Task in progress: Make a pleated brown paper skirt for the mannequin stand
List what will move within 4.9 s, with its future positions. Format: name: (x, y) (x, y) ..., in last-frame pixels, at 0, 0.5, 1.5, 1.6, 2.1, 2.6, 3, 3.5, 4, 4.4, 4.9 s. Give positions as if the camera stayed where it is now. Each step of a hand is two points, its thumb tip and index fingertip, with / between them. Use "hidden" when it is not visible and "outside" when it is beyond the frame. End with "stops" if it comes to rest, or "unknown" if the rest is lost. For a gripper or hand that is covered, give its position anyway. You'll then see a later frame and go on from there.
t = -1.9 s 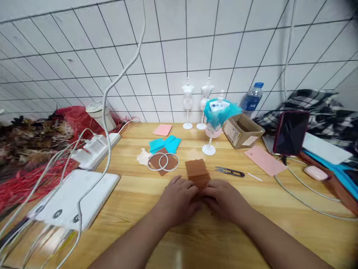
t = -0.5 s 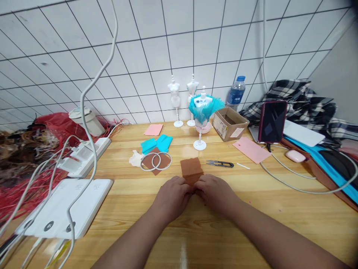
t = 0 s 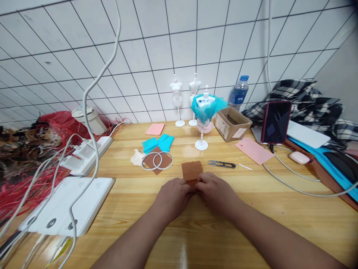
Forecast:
brown paper sheet: (192, 173) (194, 175) (193, 178) (194, 179) (194, 182) (195, 185) (195, 187) (195, 188) (195, 188) (195, 177) (193, 177)
right hand: (201, 189)/(200, 194) (200, 190)/(201, 194) (201, 188)/(201, 192) (200, 188)/(202, 192) (202, 189)/(201, 191) (203, 189)/(201, 190) (203, 188)/(203, 190) (203, 189)/(201, 187) (198, 187)/(198, 191) (197, 178)/(195, 183) (193, 179)/(192, 184)

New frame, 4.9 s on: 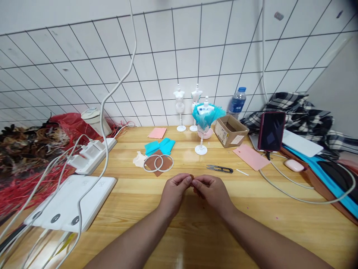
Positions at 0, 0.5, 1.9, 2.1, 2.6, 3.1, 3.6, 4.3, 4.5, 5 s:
brown paper sheet: (192, 179) (188, 204) (190, 189) (191, 189) (193, 193) (196, 197) (196, 197) (190, 185) stops
black thread snips: (220, 169) (220, 169) (232, 156) (230, 158) (220, 163) (211, 171) stops
left hand: (192, 178)/(193, 179) (195, 192)/(195, 197) (191, 187)/(195, 189) (192, 189)/(195, 191) (193, 192)/(198, 194) (197, 197)/(200, 200) (194, 196)/(199, 200) (195, 186)/(193, 188) stops
right hand: (192, 181)/(191, 186) (191, 192)/(189, 189) (234, 157)/(236, 158) (230, 156)/(232, 159) (219, 166)/(219, 165) (244, 156)/(243, 154) (243, 163)/(243, 163) (207, 175)/(204, 182) (195, 186)/(198, 190) (193, 187)/(198, 189)

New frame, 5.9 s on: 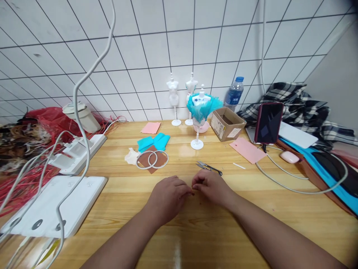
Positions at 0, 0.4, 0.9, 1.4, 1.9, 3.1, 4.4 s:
brown paper sheet: (192, 192) (188, 189) (189, 182) (188, 180) (192, 189) (189, 183) (190, 179)
left hand: (187, 191)/(193, 194) (187, 190)/(188, 194) (191, 183)/(190, 185) (189, 180)/(190, 185) (193, 185)/(196, 191) (196, 197)/(190, 173) (188, 194)/(193, 173)
right hand: (195, 186)/(194, 188) (195, 188)/(194, 192) (197, 186)/(191, 186) (195, 178)/(194, 177) (193, 187)/(191, 186) (199, 172)/(200, 174) (202, 179)/(198, 168)

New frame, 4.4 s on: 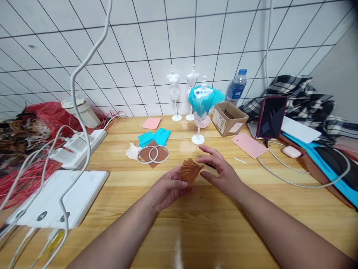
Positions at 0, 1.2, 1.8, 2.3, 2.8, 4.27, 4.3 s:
brown paper sheet: (190, 172) (184, 181) (186, 174) (189, 187) (194, 189) (176, 161) (176, 161)
left hand: (189, 186)/(193, 167) (181, 164)/(178, 166) (178, 162)/(174, 164) (191, 174)/(186, 169) (194, 185)/(191, 173) (198, 191)/(200, 179) (197, 189)/(199, 181)
right hand: (203, 173)/(199, 161) (195, 179)/(189, 169) (190, 184)/(191, 182) (191, 179)/(190, 167) (193, 177)/(193, 165) (203, 181)/(204, 186) (203, 181)/(203, 185)

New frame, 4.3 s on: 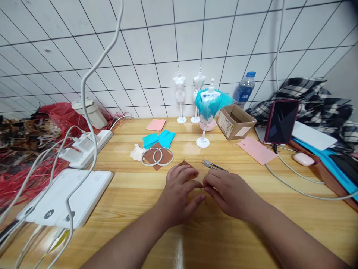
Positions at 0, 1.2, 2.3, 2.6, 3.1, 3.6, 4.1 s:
thin white tape strip: hidden hidden (192, 167) (197, 169) (196, 173) (195, 176) (193, 178)
left hand: (202, 195)/(204, 186) (189, 176)/(192, 182) (190, 180)/(192, 167) (192, 185)/(195, 168) (196, 182)/(197, 174) (195, 181)/(199, 185) (191, 181)/(194, 186)
right hand: (208, 186)/(209, 191) (200, 184)/(195, 189) (231, 159)/(231, 157) (208, 176)/(202, 174) (210, 168)/(210, 171) (199, 179)/(198, 182) (198, 180)/(192, 182)

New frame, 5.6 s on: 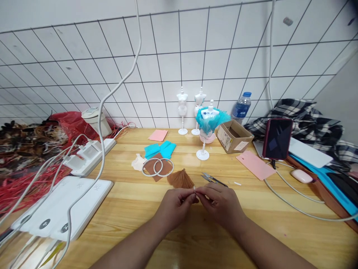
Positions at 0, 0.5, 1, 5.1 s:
thin white tape strip: (195, 191) (192, 190) hidden (233, 176)
right hand: (200, 194)/(195, 193) (197, 196)/(192, 194) (203, 192)/(203, 196) (227, 206)/(220, 196)

